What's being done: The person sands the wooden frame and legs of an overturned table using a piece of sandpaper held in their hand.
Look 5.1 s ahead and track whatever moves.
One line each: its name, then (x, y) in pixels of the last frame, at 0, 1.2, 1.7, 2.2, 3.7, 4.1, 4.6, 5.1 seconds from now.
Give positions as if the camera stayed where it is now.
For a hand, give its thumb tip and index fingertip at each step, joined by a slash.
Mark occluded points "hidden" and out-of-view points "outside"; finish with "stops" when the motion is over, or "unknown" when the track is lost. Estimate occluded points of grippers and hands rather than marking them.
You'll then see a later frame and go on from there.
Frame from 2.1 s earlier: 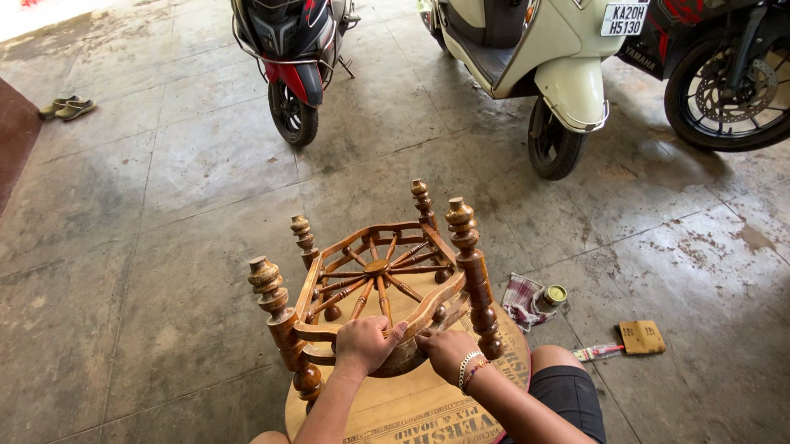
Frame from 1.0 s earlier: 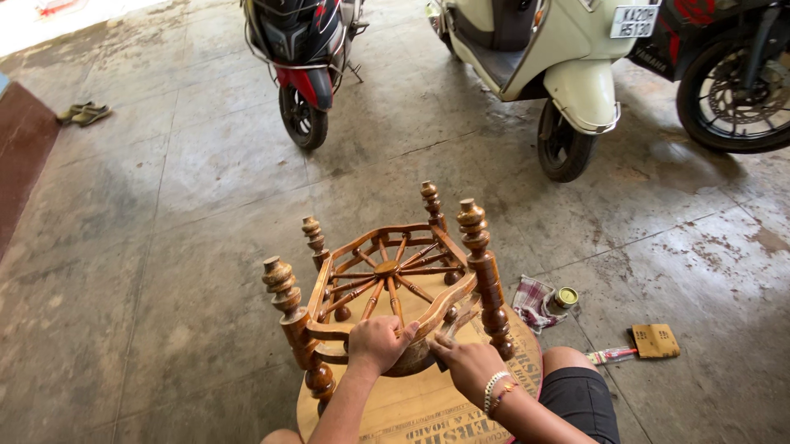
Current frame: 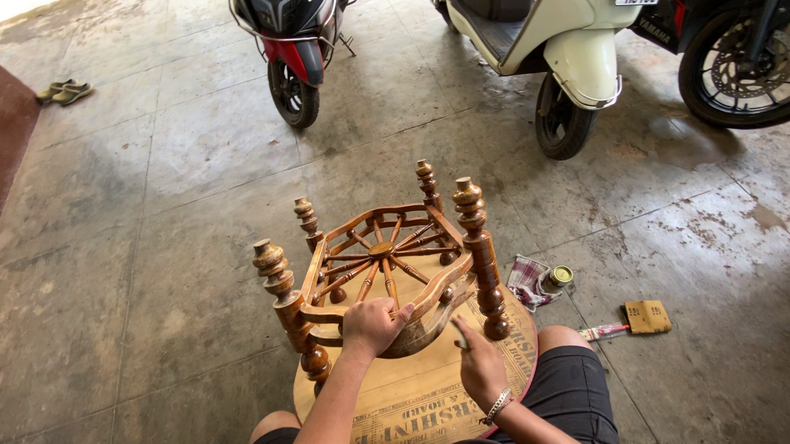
small dark piece of sandpaper: (459, 335) (453, 316) (448, 323) (465, 303) (445, 322) (456, 308) (448, 320) (443, 329)
right hand: (465, 342)/(454, 314) (447, 310)/(446, 323) (451, 313)/(446, 322) (462, 297)/(460, 308) (451, 311)/(443, 331) (454, 301)/(446, 318) (452, 309)/(444, 328) (450, 315)/(440, 334)

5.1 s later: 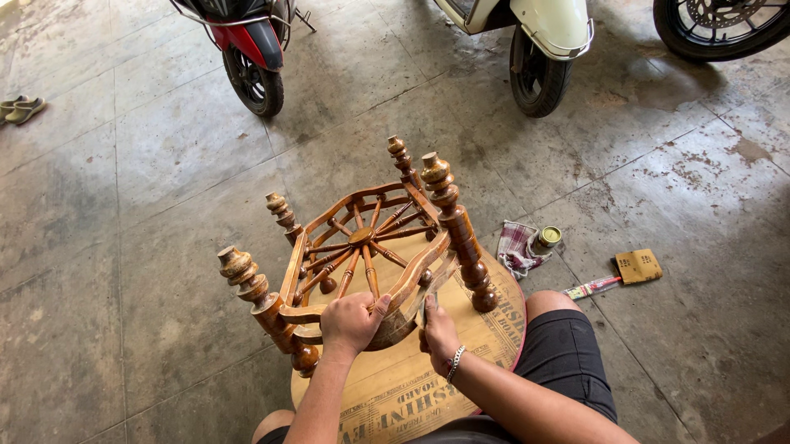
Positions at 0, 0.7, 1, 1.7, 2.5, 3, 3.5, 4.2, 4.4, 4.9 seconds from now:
small dark piece of sandpaper: (427, 308) (445, 275) (436, 286) (448, 269) (449, 265) (444, 289) (469, 258) (459, 265) (468, 265) (474, 263)
right hand: (433, 294)/(425, 314) (450, 264)/(441, 279) (448, 273)/(432, 283) (460, 257)/(441, 271) (459, 249)/(448, 268) (451, 268)/(444, 283) (466, 263)/(470, 249) (456, 264)/(457, 255) (464, 265)/(466, 253) (472, 265)/(473, 258)

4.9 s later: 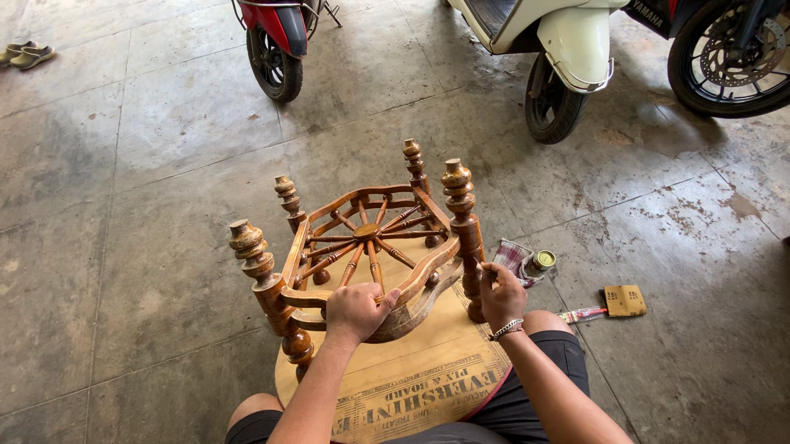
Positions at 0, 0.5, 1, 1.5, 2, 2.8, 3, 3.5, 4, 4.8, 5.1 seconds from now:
small dark piece of sandpaper: (483, 273) (462, 269) (457, 274) (459, 270) (420, 334) (424, 314) (435, 300) (449, 273) (448, 297) (455, 285) (463, 273)
right hand: (480, 274)/(482, 267) (470, 276)/(453, 262) (467, 288)/(447, 268) (468, 282)/(451, 267) (426, 348)/(426, 311) (411, 348)/(441, 296) (410, 318)/(450, 280) (427, 289)/(466, 252) (444, 305)/(448, 293) (463, 268)/(447, 275) (474, 258)/(456, 263)

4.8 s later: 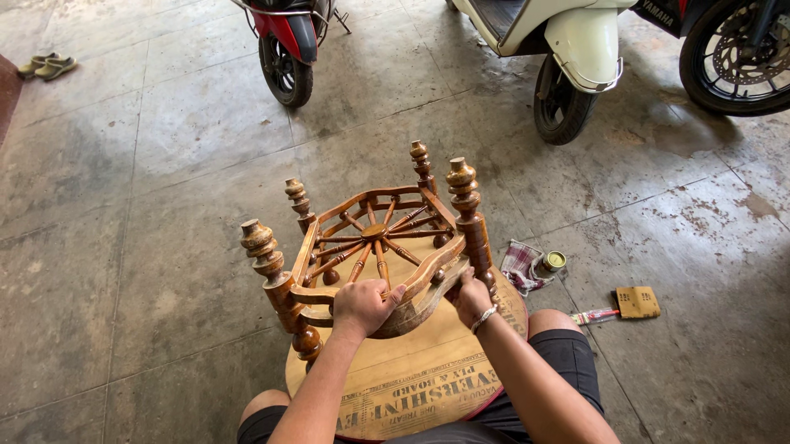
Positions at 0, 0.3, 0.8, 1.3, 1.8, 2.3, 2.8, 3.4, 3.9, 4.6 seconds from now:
small dark piece of sandpaper: (459, 284) (468, 272) (459, 279) (434, 312) (424, 326) (417, 334) (417, 334) (445, 306) (445, 307) (425, 322)
right hand: (468, 267)/(451, 274) (478, 257)/(461, 262) (473, 261)/(455, 269) (443, 291)/(418, 301) (436, 304)/(414, 321) (430, 314)/(405, 327) (428, 314)/(404, 324) (457, 288)/(431, 290) (455, 288)/(430, 292) (438, 307)/(417, 322)

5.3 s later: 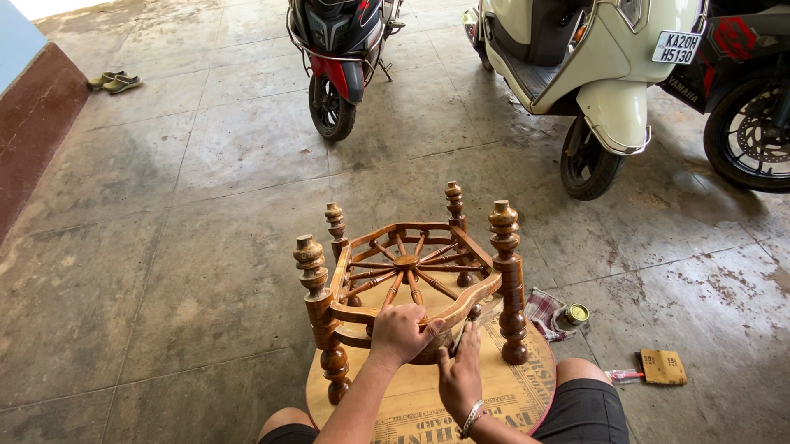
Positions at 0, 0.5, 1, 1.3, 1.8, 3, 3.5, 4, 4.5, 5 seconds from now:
small dark piece of sandpaper: (458, 342) (457, 346) (456, 345) (456, 342) (463, 339) (449, 347) (455, 342) (465, 372) (453, 358) (432, 368)
left hand: (440, 322)/(415, 333) (442, 322)/(416, 331) (444, 319)/(417, 329) (443, 320)/(417, 331) (442, 322)/(415, 333) (445, 319)/(418, 331) (399, 335)/(390, 337) (449, 398)/(433, 391) (452, 362)/(440, 386) (426, 364)/(418, 394)
right hand: (440, 347)/(471, 323) (441, 347)/(473, 331) (439, 347)/(473, 329) (435, 349)/(473, 326) (446, 344)/(478, 326) (433, 351)/(465, 336) (441, 357)/(468, 328) (473, 366)/(474, 356) (462, 355)/(467, 362) (442, 366)/(450, 377)

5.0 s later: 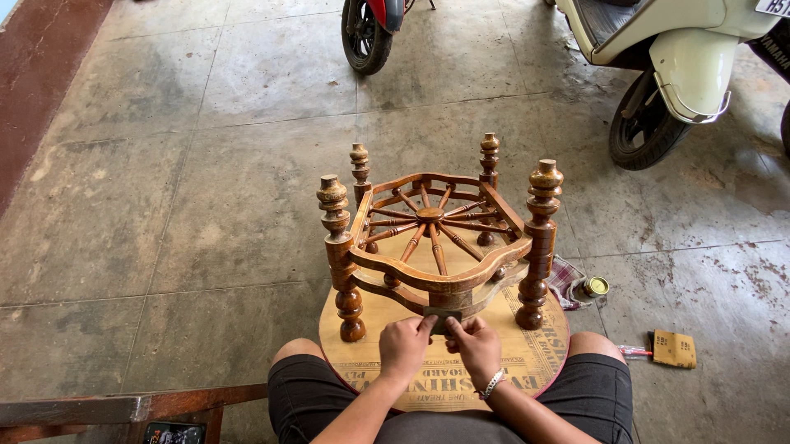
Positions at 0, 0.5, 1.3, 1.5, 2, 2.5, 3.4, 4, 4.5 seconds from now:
small dark piece of sandpaper: (442, 321) (464, 315) (458, 316) (466, 319) (442, 321) (438, 319) (441, 319) (466, 314) (457, 313)
left hand: (437, 316)/(425, 343) (464, 315)/(452, 342) (451, 314)/(440, 341) (462, 318)/(444, 345) (437, 313)/(426, 339) (430, 311)/(425, 334) (431, 313)/(434, 332) (462, 316)/(460, 333) (454, 316)/(443, 334)
right hand: (452, 320)/(458, 332) (475, 309)/(477, 324) (456, 326)/(469, 335) (471, 320)/(469, 334) (452, 321)/(456, 334) (447, 321)/(448, 333) (451, 318)/(456, 335) (479, 309)/(478, 325) (467, 311)/(468, 325)

